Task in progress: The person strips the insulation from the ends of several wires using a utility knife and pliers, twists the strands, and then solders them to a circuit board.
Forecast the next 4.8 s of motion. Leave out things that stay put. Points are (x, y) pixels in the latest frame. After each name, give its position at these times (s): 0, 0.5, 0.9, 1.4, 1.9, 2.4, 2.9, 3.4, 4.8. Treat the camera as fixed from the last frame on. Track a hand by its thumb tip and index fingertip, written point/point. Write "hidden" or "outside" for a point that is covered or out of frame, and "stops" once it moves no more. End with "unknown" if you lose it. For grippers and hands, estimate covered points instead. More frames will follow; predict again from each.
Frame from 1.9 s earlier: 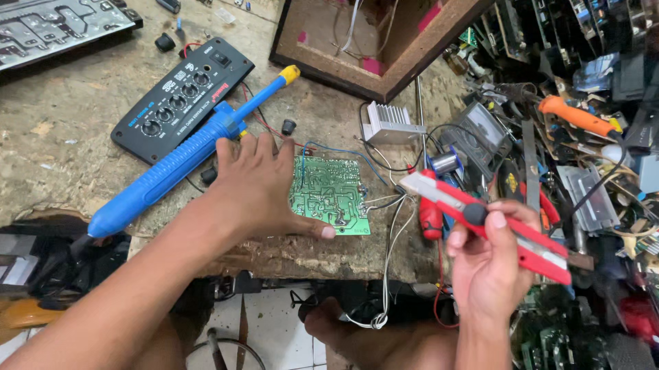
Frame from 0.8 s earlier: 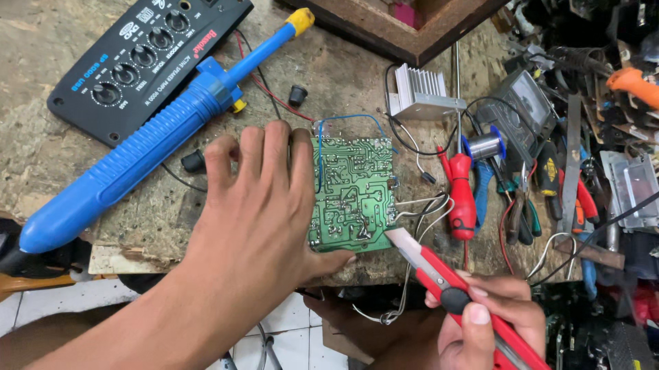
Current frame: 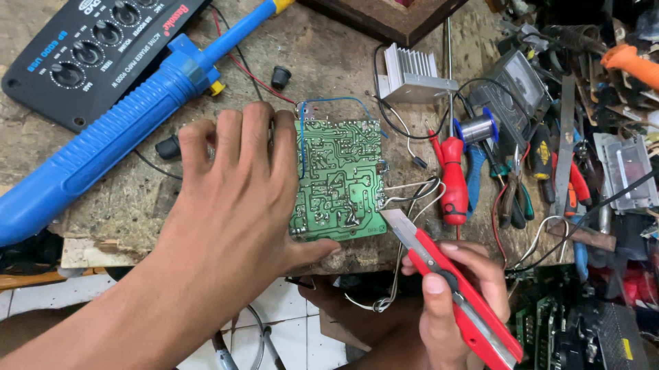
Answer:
red utility knife: (453, 290) (451, 294) (455, 291) (464, 296) (460, 292) (459, 286) (466, 296) (469, 295) (473, 297)
green circuit board: (335, 180) (339, 182) (343, 182) (346, 181) (348, 183) (350, 183) (348, 185) (357, 188) (364, 189)
left hand: (334, 248)/(270, 137) (333, 247)/(276, 135) (329, 246)/(275, 132) (332, 243)/(279, 119) (336, 241)/(285, 126) (336, 253)/(287, 124) (326, 249)/(286, 129) (325, 251)/(297, 128) (334, 251)/(303, 125)
right hand: (432, 278)/(448, 254) (430, 283)/(446, 268) (436, 288)/(450, 270) (449, 288)/(459, 273) (443, 284)/(451, 272) (440, 280)/(451, 268) (451, 288)/(462, 280) (451, 288)/(459, 276) (453, 286)/(462, 281)

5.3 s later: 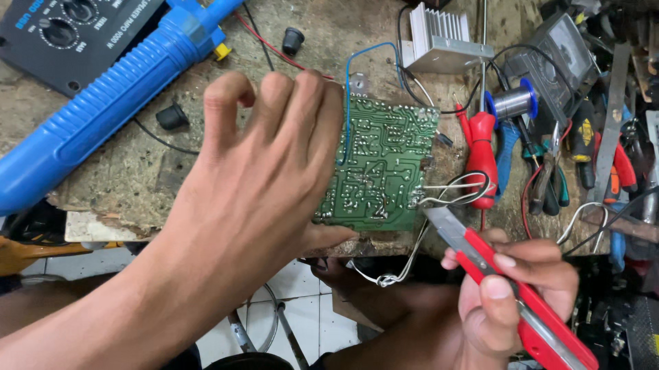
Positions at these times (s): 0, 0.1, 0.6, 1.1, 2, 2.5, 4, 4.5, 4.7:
red utility knife: (514, 294) (502, 287) (520, 306) (502, 288) (519, 301) (506, 290) (503, 290) (516, 300) (506, 294)
left hand: (348, 228)/(302, 91) (349, 228)/(305, 95) (357, 233)/(303, 90) (349, 228)/(315, 99) (357, 228)/(307, 105) (356, 232)/(311, 112) (357, 233)/(340, 80) (358, 230)/(312, 106) (356, 232)/(325, 99)
right hand: (497, 284)/(511, 271) (481, 280)/(493, 267) (498, 291)/(504, 278) (483, 276)/(493, 270) (503, 286)/(509, 279) (486, 277)/(496, 274) (459, 260)/(497, 264) (468, 268)/(511, 273) (460, 260)/(503, 267)

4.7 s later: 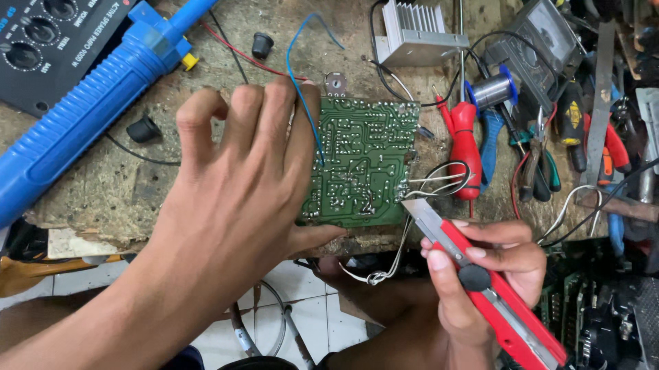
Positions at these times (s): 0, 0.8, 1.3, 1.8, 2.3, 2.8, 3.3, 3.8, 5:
red utility knife: (484, 286) (466, 292) (483, 283) (496, 290) (508, 295) (501, 298) (565, 298) (597, 224) (496, 264)
green circuit board: (357, 162) (358, 164) (356, 163) (358, 161) (356, 159) (365, 171) (368, 170) (366, 174) (348, 156)
left hand: (334, 232)/(286, 104) (338, 236)/(297, 98) (335, 233)/(295, 90) (342, 232)/(271, 107) (347, 234)/(266, 128) (334, 242)/(313, 84) (334, 246)/(309, 75) (328, 247)/(332, 80) (320, 233)/(290, 68)
right hand: (438, 254)/(480, 259) (420, 256)/(464, 266) (441, 253)/(480, 258) (447, 260)/(487, 260) (459, 270)/(493, 267) (447, 266)/(484, 265) (513, 248)/(550, 253) (513, 155)/(542, 146) (416, 231)/(437, 219)

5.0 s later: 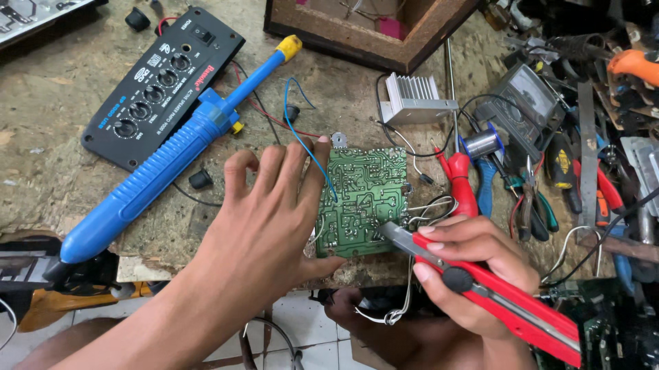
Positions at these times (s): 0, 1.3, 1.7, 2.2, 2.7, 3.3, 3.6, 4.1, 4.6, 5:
red utility knife: (482, 289) (507, 275) (504, 276) (499, 282) (516, 280) (494, 280) (496, 275) (480, 278) (484, 276) (542, 255)
left hand: (338, 264)/(319, 140) (340, 264)/(313, 139) (344, 260)/(312, 140) (344, 263)/(313, 141) (345, 262)/(293, 171) (345, 262)/(306, 139) (345, 264)/(314, 138) (346, 261)/(305, 136) (343, 260)/(313, 136) (331, 265)/(325, 141)
right hand: (417, 262)/(433, 252) (448, 252)/(465, 242) (445, 252)/(463, 245) (443, 243)/(471, 244) (459, 253)/(481, 246) (437, 257)/(455, 250) (439, 252)/(459, 245) (425, 256)/(443, 249) (428, 257)/(447, 248) (496, 228)/(521, 221)

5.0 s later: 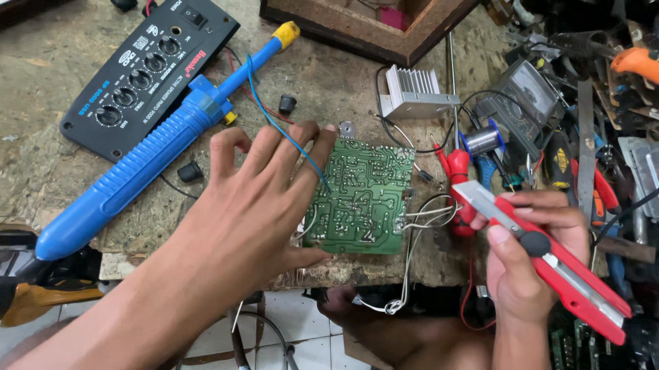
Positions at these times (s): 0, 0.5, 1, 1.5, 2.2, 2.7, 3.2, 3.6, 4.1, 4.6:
red utility knife: (545, 257) (505, 233) (474, 169) (498, 175) (498, 175) (498, 175) (498, 175) (499, 167) outside (597, 236)
green circuit board: (359, 197) (360, 208) (360, 207) (355, 213) stops
thin blue wire: (270, 120) (270, 120) (270, 120) (254, 85) (267, 61) (456, 210) (451, 243) (443, 232) (412, 194) (395, 189)
left hand: (327, 264)/(323, 134) (329, 227)/(344, 141) (321, 213)/(345, 146) (345, 184)/(358, 159) (298, 121)/(314, 132) (450, 299)/(410, 303) (501, 268)/(490, 268) (490, 276)/(482, 268) (441, 235)/(431, 243) (413, 212)/(406, 217)
right hand: (498, 228)/(525, 221) (500, 175)/(491, 174) (534, 193)/(506, 155) (362, 278)/(413, 179) (420, 287)/(426, 181) (516, 245)/(502, 240) (547, 204)/(516, 184) (497, 177)/(501, 162) outside (571, 263)/(596, 194)

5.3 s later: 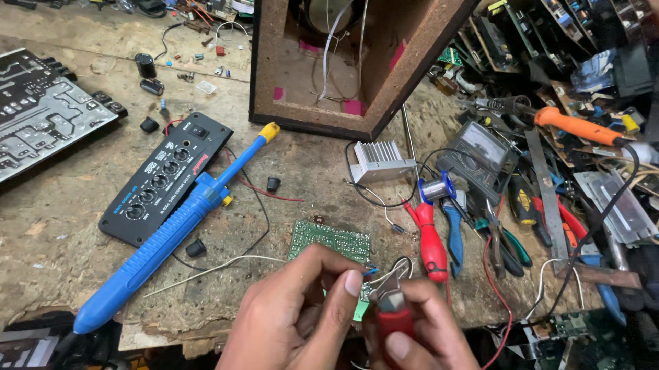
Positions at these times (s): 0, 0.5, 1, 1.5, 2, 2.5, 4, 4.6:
red utility knife: (394, 324) (392, 339) (393, 342) (398, 343) (405, 347) (403, 344) (407, 354) (404, 349)
thin blue wire: (368, 272) (376, 281) (390, 296) (335, 328) (339, 330) (340, 324) (339, 327) (345, 331)
left hand: (358, 281)/(357, 294) (367, 295)/(370, 297) (377, 298)/(377, 299) (372, 303)/(379, 299) (372, 311)/(379, 304) (375, 305)/(380, 302) (377, 311)/(377, 311) (380, 313)/(387, 316)
right hand: (389, 341)/(378, 300) (400, 338)/(383, 276) (407, 341)/(388, 285) (413, 348)/(394, 295) (421, 355)/(394, 299) (418, 351)/(395, 301) (416, 351)/(397, 301) (416, 356)/(398, 308)

